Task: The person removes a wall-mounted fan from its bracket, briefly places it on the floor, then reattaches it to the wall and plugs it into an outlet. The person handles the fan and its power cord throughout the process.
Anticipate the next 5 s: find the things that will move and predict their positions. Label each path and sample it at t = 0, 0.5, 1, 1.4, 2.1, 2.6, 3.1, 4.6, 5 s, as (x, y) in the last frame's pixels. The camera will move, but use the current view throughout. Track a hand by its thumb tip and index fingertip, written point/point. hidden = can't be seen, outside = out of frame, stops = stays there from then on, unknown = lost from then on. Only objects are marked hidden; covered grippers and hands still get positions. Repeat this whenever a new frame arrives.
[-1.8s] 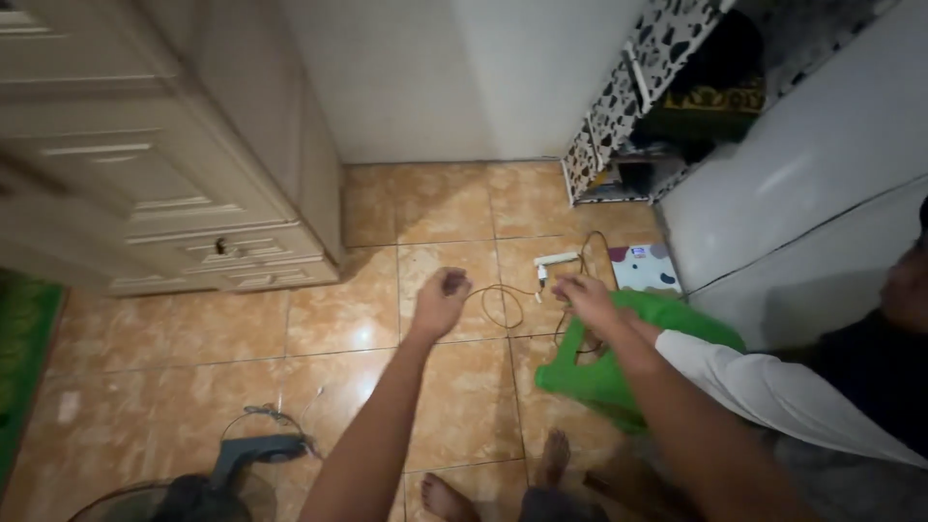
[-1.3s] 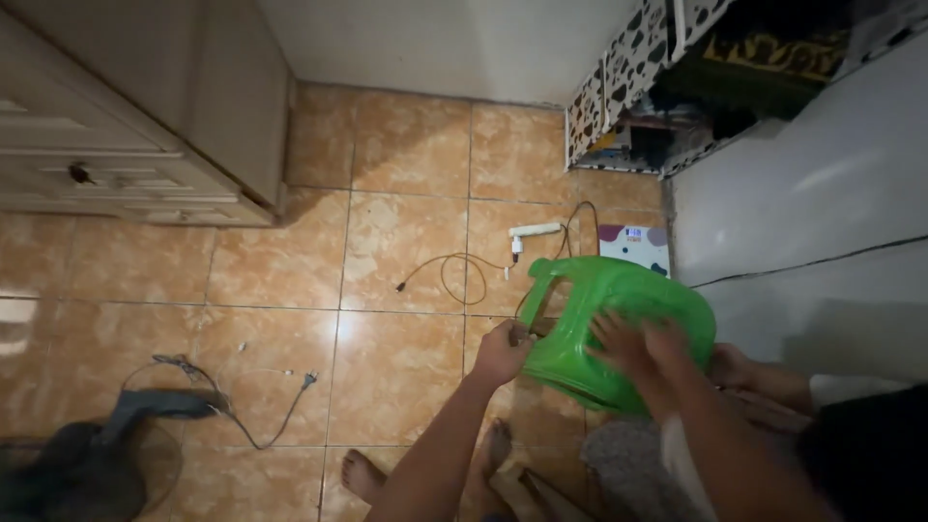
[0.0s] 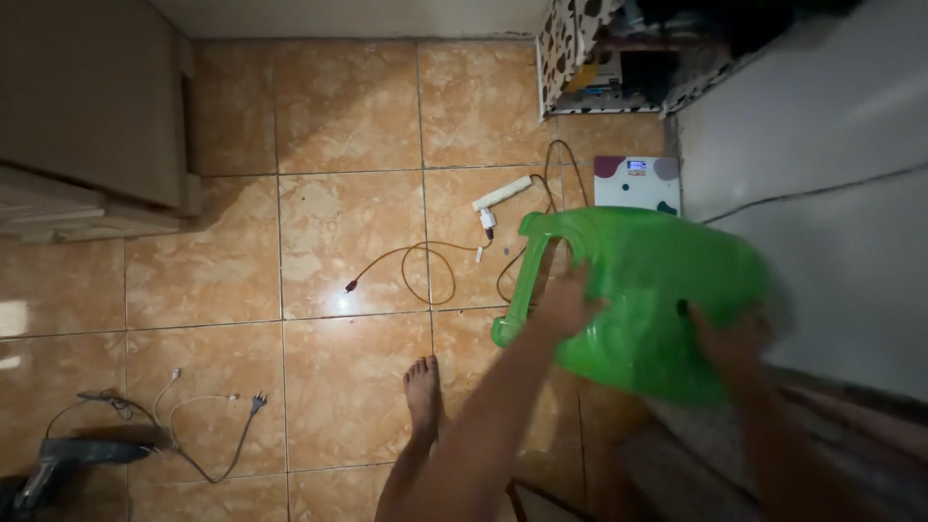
green plastic stool: (638, 302) (539, 364) (539, 364) (539, 364) (539, 364) (539, 364) (539, 364) hidden hidden
grey wall fan with teal blades: (51, 476) (51, 476) (51, 476) (68, 506) (60, 494) outside outside hidden hidden
grey fan power cord with plug: (206, 471) (206, 471) (206, 471) (206, 471) (61, 456) outside hidden hidden hidden
left hand: (603, 299)/(583, 251) (177, 410)/(173, 398) outside outside outside outside outside unknown
right hand: (681, 308)/(751, 295) (351, 284)/(350, 277) (180, 464)/(193, 443) (141, 474)/(139, 436) (86, 497)/(93, 460) outside (22, 267)/(77, 143) unknown

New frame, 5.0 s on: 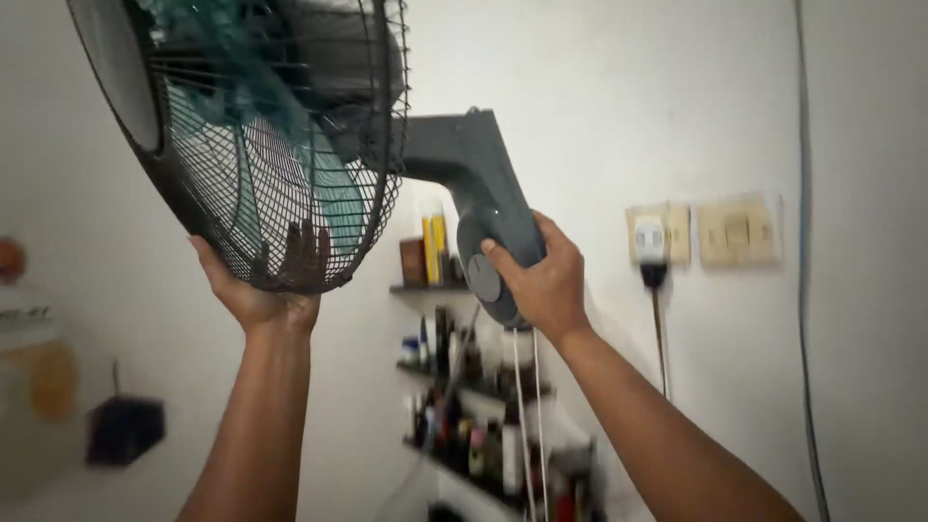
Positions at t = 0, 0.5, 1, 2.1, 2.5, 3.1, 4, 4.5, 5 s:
grey wall fan with teal blades: (290, 123) outside outside outside outside outside outside outside outside
grey fan power cord with plug: (450, 391) (482, 306) (511, 229) (486, 52) (500, 128) (577, 129) (564, 128) (560, 128) (561, 116)
left hand: (193, 255)/(240, 218) (225, 76)/(257, 37) (233, 65)/(265, 28) outside outside outside outside outside (474, 11)/outside
right hand: (487, 255)/(510, 229) (483, 105)/(511, 82) (472, 107)/(495, 86) (441, 124)/(471, 111) (476, 64)/(497, 65) outside (495, 50)/outside (496, 45)/outside (499, 39)/outside

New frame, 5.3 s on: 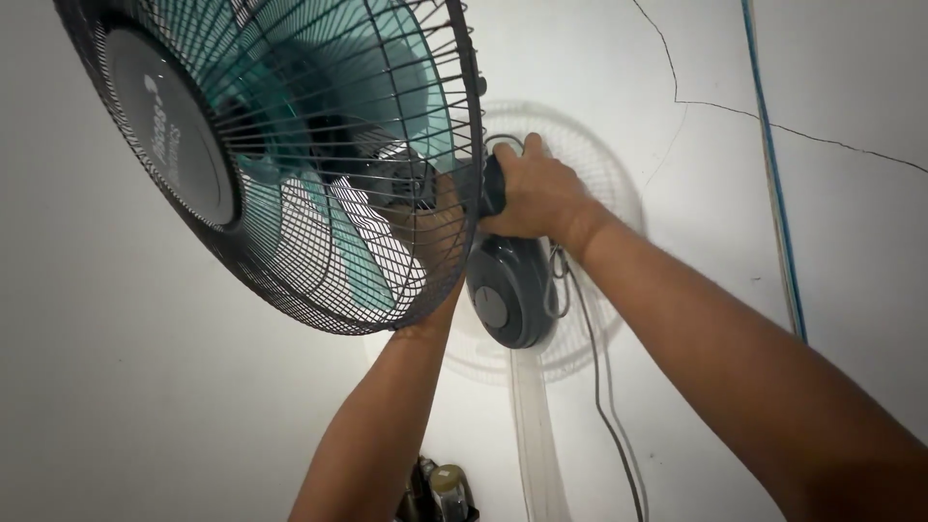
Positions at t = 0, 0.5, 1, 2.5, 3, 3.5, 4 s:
grey wall fan with teal blades: (319, 152) (304, 172) (322, 160) (351, 155) (379, 172) (383, 175) (392, 173)
grey fan power cord with plug: (594, 355) (588, 362) (570, 359) (562, 391) stops
left hand: (446, 198)/(432, 179) (441, 195)/(425, 170) (442, 161)/(386, 167) (487, 205)/(441, 182) (558, 285)/(521, 245) (558, 297)/(516, 253) (553, 302)/(509, 262)
right hand: (482, 231)/(497, 158) (476, 227)/(488, 146) (477, 222)/(494, 158) (479, 192)/(490, 159) (486, 211)/(491, 161) (479, 213)/(486, 150) (482, 223)/(492, 161)

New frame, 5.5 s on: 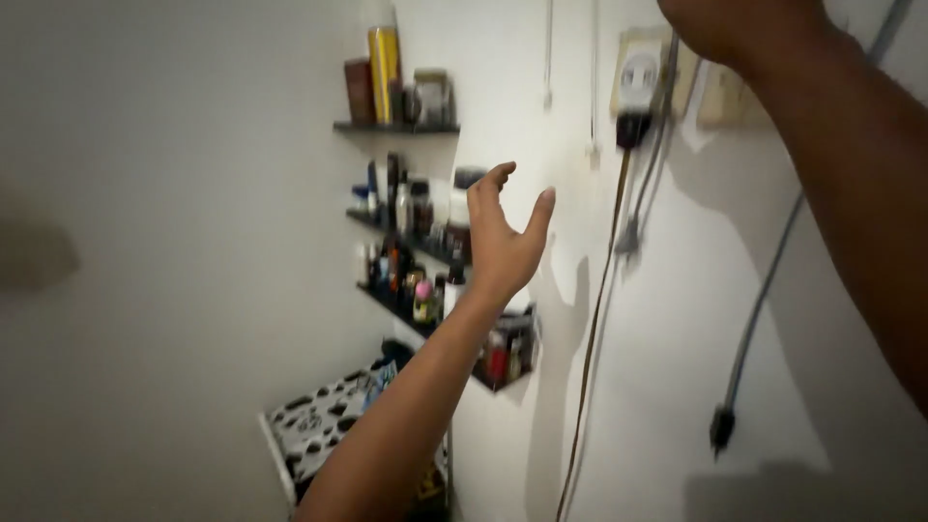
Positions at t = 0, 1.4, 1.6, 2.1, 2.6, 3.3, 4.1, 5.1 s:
grey fan power cord with plug: (660, 138) (729, 120) (741, 8) outside outside outside outside outside
left hand: (550, 205)/(509, 174) (565, 280)/(546, 250) (608, 229)/(590, 192) (673, 161)/(649, 106) (690, 164)/(653, 100) (580, 159)/(559, 139) (587, 146)/(580, 156) (491, 89)/(453, 14)
right hand: (623, 16)/outside (616, 219)/(635, 213) (640, 107)/(662, 103) (647, 56)/(669, 40) (643, 71)/(664, 55) (645, 90)/(661, 78) (634, 147)/(658, 140) outside

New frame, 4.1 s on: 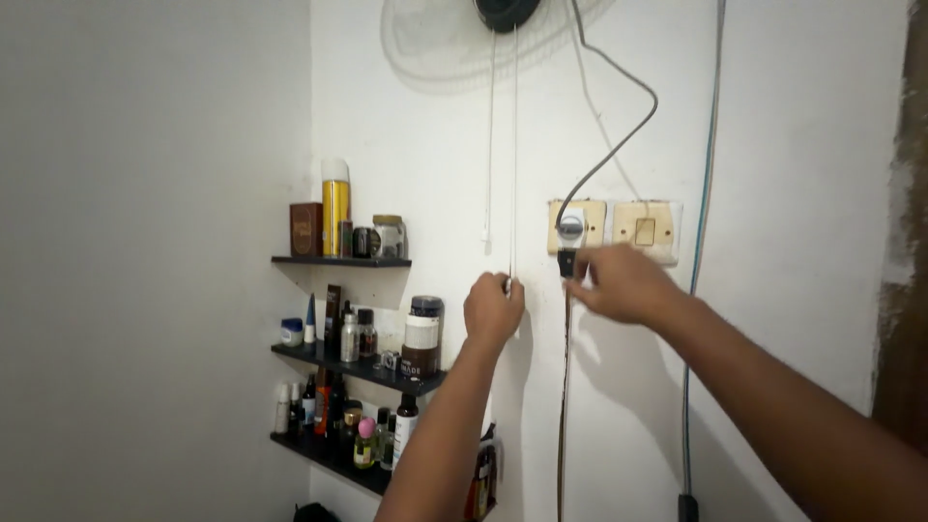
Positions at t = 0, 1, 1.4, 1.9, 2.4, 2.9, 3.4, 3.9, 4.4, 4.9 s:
left hand: (516, 280)/(508, 289) (512, 264)/(454, 190) unknown
right hand: (568, 287)/(585, 280) (638, 196)/(650, 108) unknown

